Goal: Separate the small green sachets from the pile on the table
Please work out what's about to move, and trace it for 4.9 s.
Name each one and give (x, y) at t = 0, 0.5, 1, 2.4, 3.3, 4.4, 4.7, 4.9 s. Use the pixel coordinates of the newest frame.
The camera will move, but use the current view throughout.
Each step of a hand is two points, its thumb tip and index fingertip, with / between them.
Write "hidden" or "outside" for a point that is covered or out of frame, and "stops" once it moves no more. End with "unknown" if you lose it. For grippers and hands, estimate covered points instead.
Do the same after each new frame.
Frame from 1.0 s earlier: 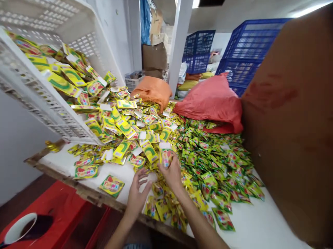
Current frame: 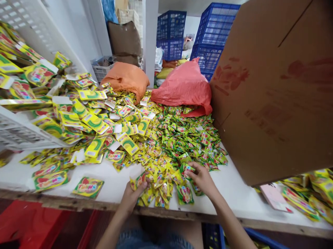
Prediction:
small yellow-green carton: (138, 181) (138, 181) (148, 181) (147, 183) (151, 186) (149, 197) stops
bunch of small green sachets: (187, 170) (181, 176) (181, 178) (152, 177) hidden hidden hidden hidden
left hand: (146, 183)/(147, 175) (147, 183)/(149, 177) (155, 184)/(156, 182) (156, 192)/(158, 184) (157, 192)/(159, 183) (150, 186)/(152, 184) (149, 183)/(151, 183) (150, 189)/(153, 183)
right hand: (187, 171)/(188, 169) (181, 173)/(181, 176) (178, 179)/(182, 174) (151, 179)/(150, 171) (153, 188)/(153, 193) (155, 187)/(153, 185) (156, 185)/(154, 184) (155, 189)/(152, 186)

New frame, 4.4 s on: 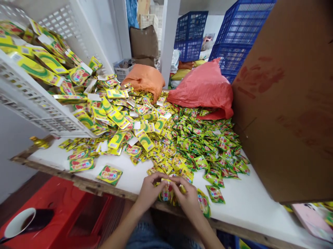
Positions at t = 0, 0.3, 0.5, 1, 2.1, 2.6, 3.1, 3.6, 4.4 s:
small yellow-green carton: (110, 175) (110, 175) (110, 175) (114, 176) (147, 172) (157, 179) (170, 189) (174, 190) (174, 187)
bunch of small green sachets: (203, 203) (203, 203) (203, 203) (203, 203) (214, 192) (204, 189) (183, 183) (183, 191) hidden
left hand: (167, 180)/(169, 179) (166, 178)/(168, 178) (168, 183)/(170, 179) (115, 172)/(106, 168) (153, 176)/(148, 167) (167, 184)/(164, 178) (181, 196)/(179, 181) (181, 205)/(183, 193) (180, 196)/(185, 183)
right hand: (173, 183)/(170, 180) (174, 181)/(171, 180) (172, 184)/(168, 181) (245, 218)/(241, 208) (212, 192)/(207, 189) (203, 188)/(202, 184) (186, 182)/(184, 176) (182, 194)/(178, 189) (178, 187)/(175, 184)

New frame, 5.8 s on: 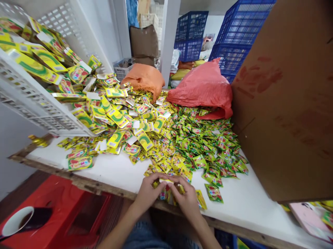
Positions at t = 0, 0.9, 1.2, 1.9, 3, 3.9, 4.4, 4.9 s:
small yellow-green carton: (166, 190) (210, 207) hidden hidden hidden hidden hidden hidden
small yellow-green carton: (132, 149) (132, 149) (133, 148) (148, 166) (166, 180) (165, 182) (163, 186) (162, 188)
small yellow sachet: (200, 200) (200, 200) (200, 200) (211, 197) (188, 178) hidden hidden hidden
left hand: (167, 181)/(170, 180) (155, 176)/(154, 164) (138, 152)/(129, 143) (151, 170)/(150, 161) (174, 189)/(173, 179) (173, 186)/(173, 176) (165, 181)/(164, 179) (164, 177)/(164, 176)
right hand: (172, 184)/(169, 180) (212, 198)/(208, 190) (234, 220)/(229, 208) (208, 195)/(207, 194) (189, 176)/(189, 170) (171, 180)/(168, 184) (168, 180)/(164, 178) (171, 179)/(169, 177)

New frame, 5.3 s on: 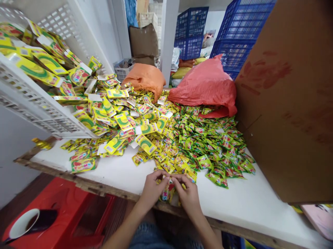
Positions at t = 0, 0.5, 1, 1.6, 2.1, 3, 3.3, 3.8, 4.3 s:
small yellow-green carton: (146, 145) (146, 145) (144, 144) (146, 166) (153, 176) (164, 178) (173, 181) stops
bunch of small green sachets: hidden (203, 161) (203, 161) (207, 164) (200, 176) (191, 179) (189, 180) (183, 175) (175, 179)
left hand: (169, 177)/(170, 177) (168, 183)/(171, 180) (149, 144)/(140, 141) (146, 160)/(147, 160) (153, 164)/(159, 162) (175, 182)/(172, 175) (181, 187)/(180, 175) (186, 193)/(183, 175) (181, 193)/(183, 181)
right hand: (173, 179)/(171, 178) (172, 184)/(169, 180) (237, 220)/(233, 212) (205, 162)/(209, 158) (200, 177)/(203, 169) (188, 178)/(194, 176) (185, 179)/(187, 174) (184, 177)/(180, 170) (180, 179)/(176, 178)

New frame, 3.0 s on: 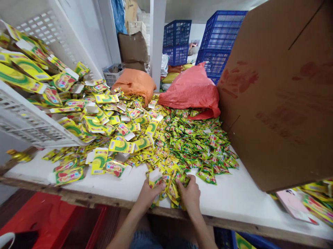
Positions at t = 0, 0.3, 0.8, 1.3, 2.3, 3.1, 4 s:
small yellow-green carton: (156, 181) (164, 182) (166, 182) (164, 184) (164, 192) stops
bunch of small green sachets: (182, 179) (179, 180) (172, 175) (166, 180) hidden hidden hidden
left hand: (166, 184)/(164, 178) (172, 187)/(171, 177) (177, 193)/(173, 176) (173, 194)/(174, 182) (163, 184)/(164, 178) (163, 186)/(165, 183) (163, 188)/(158, 180)
right hand: (179, 179)/(185, 176) (176, 180)/(178, 175) (174, 177)/(170, 171) (170, 180)/(167, 180) (172, 182)/(169, 176) (171, 187)/(168, 185) (168, 182)/(164, 184)

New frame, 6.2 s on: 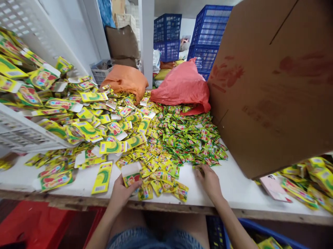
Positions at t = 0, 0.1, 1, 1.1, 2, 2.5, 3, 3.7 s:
small yellow-green carton: (132, 176) (132, 179) (145, 185) (145, 185) (159, 178) (166, 188) (159, 182) (158, 189)
bunch of small green sachets: (200, 171) (201, 175) (181, 191) (180, 193) (178, 176) (170, 176) (162, 178) hidden
left hand: (141, 181)/(135, 173) (142, 182)/(140, 178) (153, 185)/(153, 180) (153, 185)/(153, 181) (168, 181)/(167, 173) (177, 199)/(175, 185) (170, 191)/(168, 176) (159, 184)/(159, 181)
right hand: (196, 170)/(196, 168) (202, 170)/(203, 167) (181, 188)/(184, 187) (181, 191)/(184, 185) (180, 170)/(180, 166) (175, 169)/(175, 171) (169, 179)/(165, 175) (166, 183)/(162, 181)

